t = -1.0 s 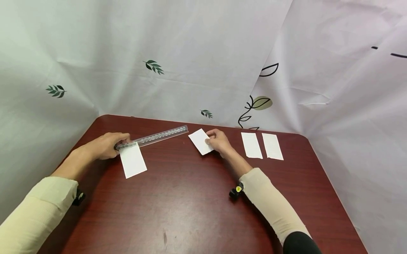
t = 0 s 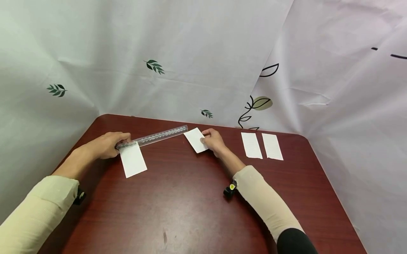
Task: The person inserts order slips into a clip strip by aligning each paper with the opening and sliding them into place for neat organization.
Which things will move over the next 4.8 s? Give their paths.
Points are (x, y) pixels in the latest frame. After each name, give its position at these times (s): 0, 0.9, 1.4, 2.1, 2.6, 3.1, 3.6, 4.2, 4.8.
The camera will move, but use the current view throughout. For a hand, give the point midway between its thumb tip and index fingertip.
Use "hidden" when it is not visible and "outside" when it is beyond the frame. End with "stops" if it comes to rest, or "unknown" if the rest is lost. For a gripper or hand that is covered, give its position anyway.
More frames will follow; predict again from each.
white paper order slip: (196, 140) (195, 138) (194, 138) (192, 139) (190, 140) stops
right hand: (198, 137) (197, 135) (194, 133) (192, 133) (190, 134) stops

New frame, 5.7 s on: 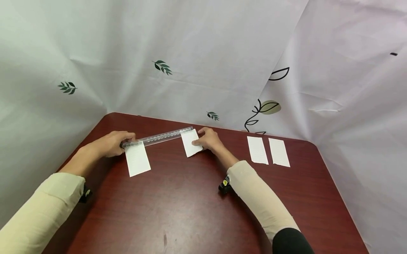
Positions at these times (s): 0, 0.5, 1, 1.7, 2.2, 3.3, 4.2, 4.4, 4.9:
white paper order slip: (191, 143) (190, 143) (188, 144) (186, 145) (185, 144) (182, 145) (180, 145) stops
right hand: (193, 138) (191, 140) (189, 141) (186, 141) (184, 141) (182, 141) (180, 141) stops

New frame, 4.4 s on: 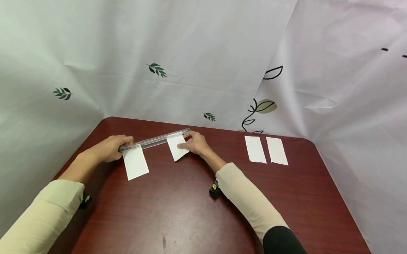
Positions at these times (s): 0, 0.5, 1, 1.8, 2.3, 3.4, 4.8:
white paper order slip: (178, 147) (175, 147) (173, 148) (171, 149) stops
right hand: (177, 143) (175, 143) (172, 143) (170, 143) stops

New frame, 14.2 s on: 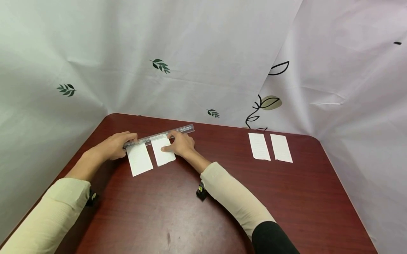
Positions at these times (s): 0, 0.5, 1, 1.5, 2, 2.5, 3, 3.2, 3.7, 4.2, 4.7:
right hand: (160, 143) (160, 143) (160, 143) (159, 144) (158, 144) (157, 144) (157, 145) (157, 144) (160, 141) (166, 140) (177, 143)

